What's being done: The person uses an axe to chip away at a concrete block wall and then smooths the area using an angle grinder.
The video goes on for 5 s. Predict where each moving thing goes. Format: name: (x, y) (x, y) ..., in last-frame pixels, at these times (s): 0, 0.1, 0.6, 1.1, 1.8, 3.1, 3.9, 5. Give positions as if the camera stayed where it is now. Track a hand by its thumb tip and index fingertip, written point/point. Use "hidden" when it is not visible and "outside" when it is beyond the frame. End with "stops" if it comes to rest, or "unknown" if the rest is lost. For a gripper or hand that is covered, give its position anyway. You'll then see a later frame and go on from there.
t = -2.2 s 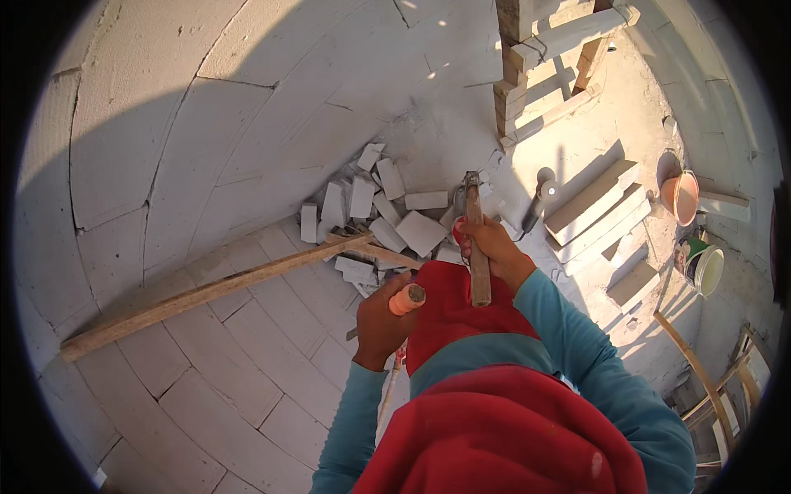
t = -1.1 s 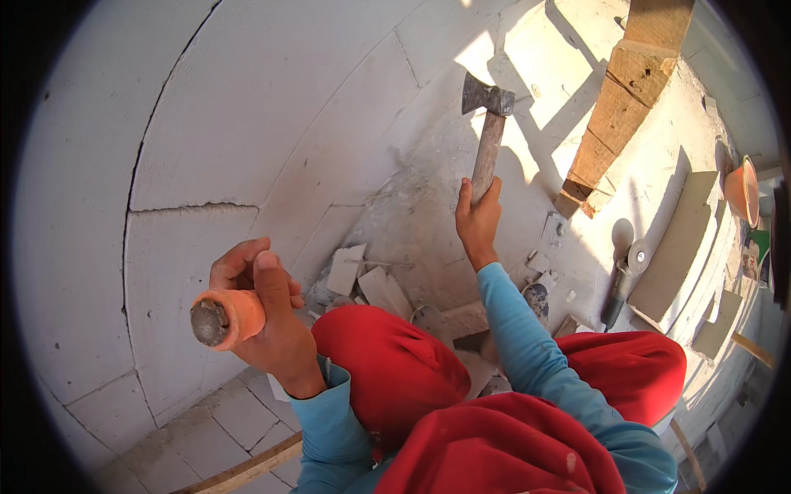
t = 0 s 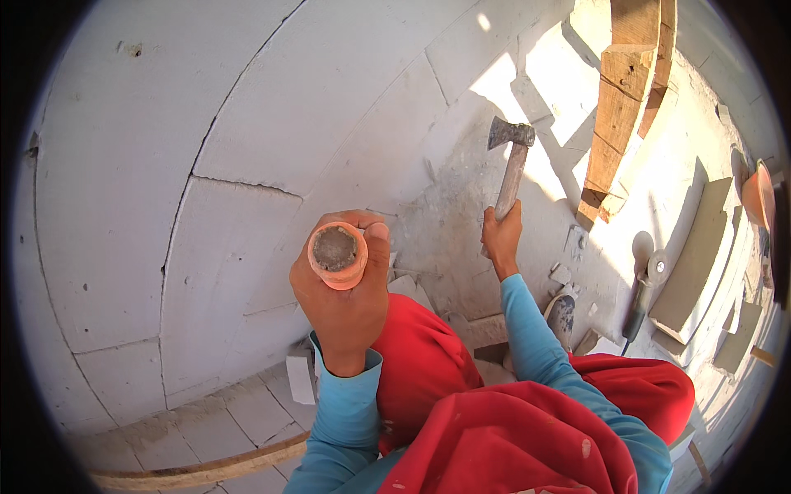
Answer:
wooden-handled axe: (512, 177) (504, 188) (502, 181) (491, 191) (473, 215) (482, 210) (496, 221) (544, 233)
chisel with orange grip: (339, 258) (345, 251) (346, 239) (345, 239) (353, 231) (354, 243) (416, 209) (471, 220)
left hand: (379, 227)/(372, 225) (387, 223)/(380, 222) (390, 211)/(377, 216) (389, 209)/(374, 212) (402, 203)/(395, 214) (404, 212)/(392, 221) (452, 207)/(436, 212) (493, 226)/(486, 224)
right hand: (486, 208)/(499, 208) (477, 220)/(492, 216) (478, 218)/(493, 214) (475, 226)/(491, 219) (476, 245)/(487, 237) (472, 238)/(479, 232) (492, 244)/(496, 229) (522, 257)/(536, 242)

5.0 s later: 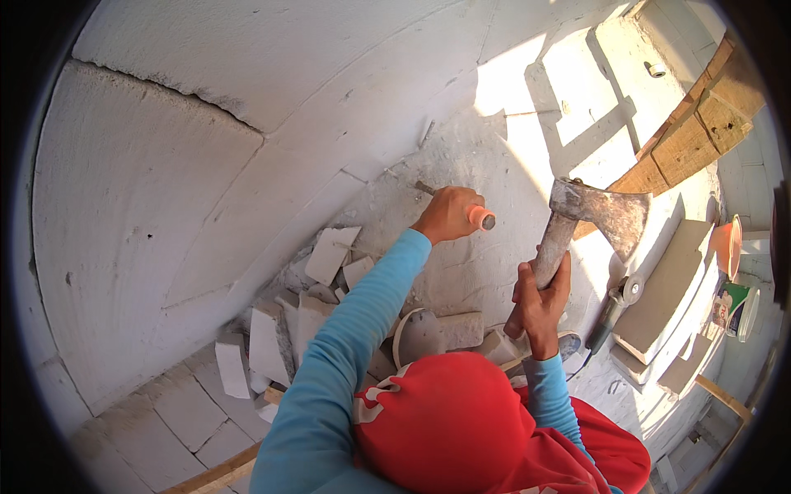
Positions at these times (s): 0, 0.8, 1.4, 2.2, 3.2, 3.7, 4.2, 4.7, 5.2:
wooden-handled axe: (555, 242) (516, 254) (501, 254) (505, 270) (485, 275) (484, 279) (483, 279) (524, 268) (478, 263)
chisel with orange grip: (457, 206) (460, 198) (452, 200) (454, 202) (452, 210) (446, 214) (442, 218) (449, 208) (446, 201)
left hand: (482, 218)/(474, 215) (484, 210)/(477, 206) (477, 212)/(471, 207) (477, 216)/(471, 210) (474, 221)/(466, 218) (464, 225)/(462, 222) (456, 230)/(459, 228) (469, 218)/(465, 216) (469, 212)/(467, 207)
right hand: (526, 265)/(543, 251) (494, 270)/(514, 258) (482, 272)/(498, 264) (478, 277)/(495, 272) (470, 291)/(478, 283) (465, 294)/(472, 288) (463, 292)/(470, 285) (499, 280)/(508, 274) (460, 281)/(473, 275)

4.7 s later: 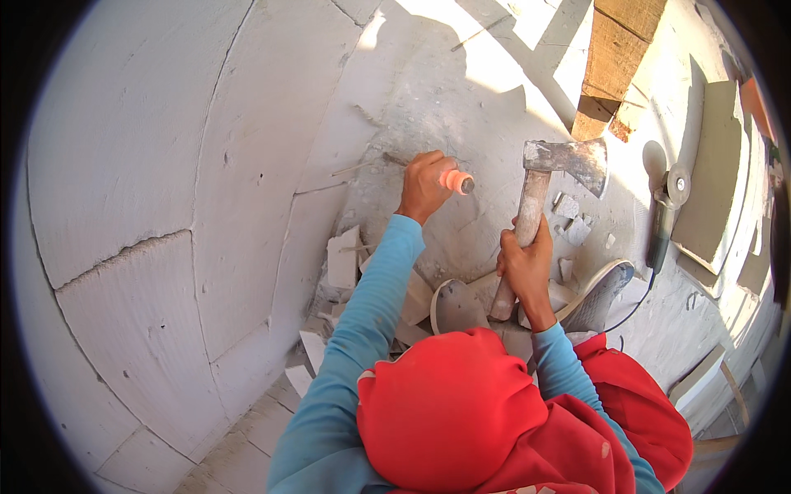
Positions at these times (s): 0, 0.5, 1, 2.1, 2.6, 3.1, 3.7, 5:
wooden-handled axe: (530, 207) (479, 219) (483, 209) (543, 207) (517, 200) (599, 206) (481, 201) (635, 179)
left hand: (457, 174)/(450, 174) (453, 168)/(446, 165) (452, 166)/(445, 163) (457, 164)/(450, 165) (463, 171)/(455, 170) (450, 162)/(444, 161) (447, 163)/(439, 159) (462, 171)/(455, 170)
right hand: (505, 232)/(515, 221) (466, 246)/(480, 233) (474, 238)/(486, 222) (498, 221)/(513, 215) (492, 224)/(505, 206) (528, 212)/(551, 201) (475, 226)/(491, 210) (563, 197)/(589, 174)

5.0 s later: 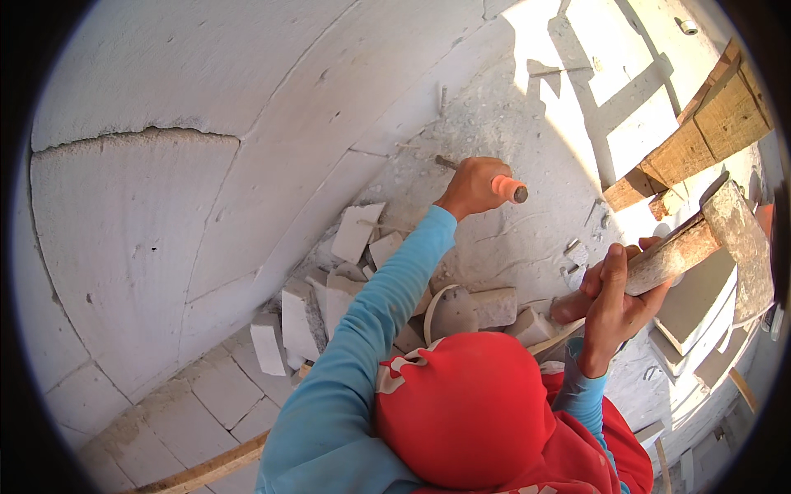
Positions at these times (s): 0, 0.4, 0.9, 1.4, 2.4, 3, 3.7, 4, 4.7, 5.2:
wooden-handled axe: (674, 257) (546, 220) (649, 274) (604, 266) (630, 278) (590, 223) (563, 223) (593, 239) (574, 228) (523, 226)
chisel with orange grip: (482, 179) (480, 176) (504, 185) (504, 186) (466, 168) (472, 169) (477, 172) (478, 172) (487, 156) (478, 155)
left hand: (508, 188)/(503, 185) (507, 193)/(501, 188) (531, 193)/(522, 189) (531, 199)/(522, 194) (494, 177)/(486, 172) (501, 181)/(495, 174) (502, 184)/(496, 178) (503, 183)/(497, 177) (507, 173)/(503, 166) (500, 179)/(498, 170)
right hand: (616, 249)/(640, 239) (524, 245)/(540, 231) (602, 265)/(620, 259) (563, 265)/(578, 258) (580, 264)/(598, 254) (559, 249)/(576, 230) (534, 246)/(549, 233) (542, 247)/(565, 234) (547, 252)/(558, 241) (504, 251)/(519, 242)

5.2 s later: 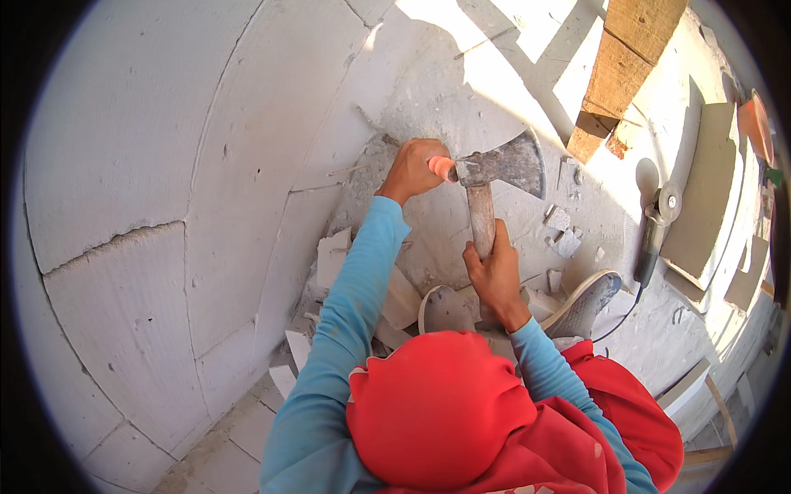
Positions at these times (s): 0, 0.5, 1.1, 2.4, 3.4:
wooden-handled axe: (482, 214) (509, 224) (522, 194) (567, 192) (572, 200)
chisel with orange grip: (421, 158) (429, 158) (430, 145) (425, 155) (418, 163)
left hand: (450, 174)/(445, 166) (452, 173)/(446, 166) (456, 156)/(447, 150) (449, 167)/(443, 161) (446, 173)/(436, 166)
right hand: (469, 245)/(483, 231) (478, 235)/(496, 225) (499, 228)/(513, 214) (519, 213)/(542, 195) (510, 222)/(529, 207)

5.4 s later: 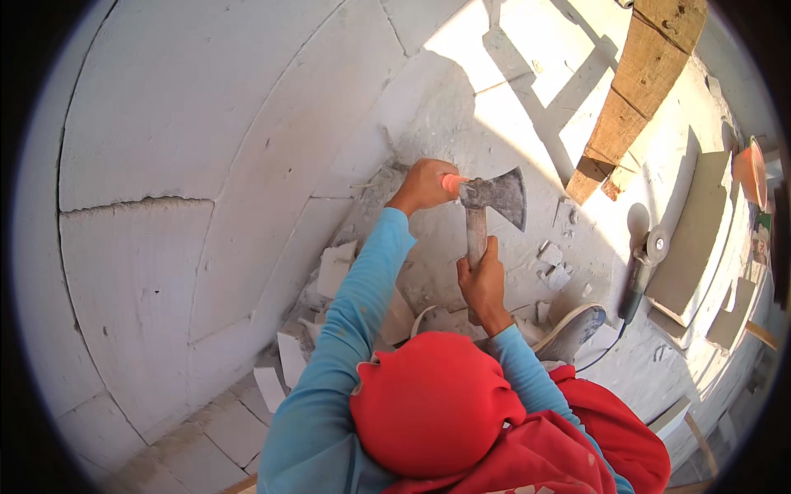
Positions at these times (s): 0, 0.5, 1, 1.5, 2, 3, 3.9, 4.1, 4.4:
wooden-handled axe: (476, 228) (502, 246) (496, 271) (508, 267) (513, 248) (489, 234) (503, 273) stops
chisel with orange grip: (431, 178) (440, 189) (436, 224) (424, 239) (429, 191) (435, 188) (422, 222) (420, 230) (428, 262)
angle grinder: (644, 273) (644, 273) (644, 273) (644, 273) (644, 273) (644, 273) (649, 262) (643, 258) (646, 301)
left hand: (459, 195)/(452, 183) (466, 199)/(458, 199) (469, 228)/(452, 229) (453, 237)/(442, 240) (458, 196)/(448, 195) (462, 190)/(453, 191) (431, 228)/(425, 214) (433, 236)/(427, 223) (445, 265)/(438, 254)
right hand: (481, 252)/(498, 241) (491, 265)/(498, 256) (490, 288)/(491, 285) (499, 284)/(501, 282) (498, 265)/(501, 253) (483, 255)/(497, 241) (625, 279)/(648, 271) (635, 289)/(653, 272) (646, 324)/(658, 294)

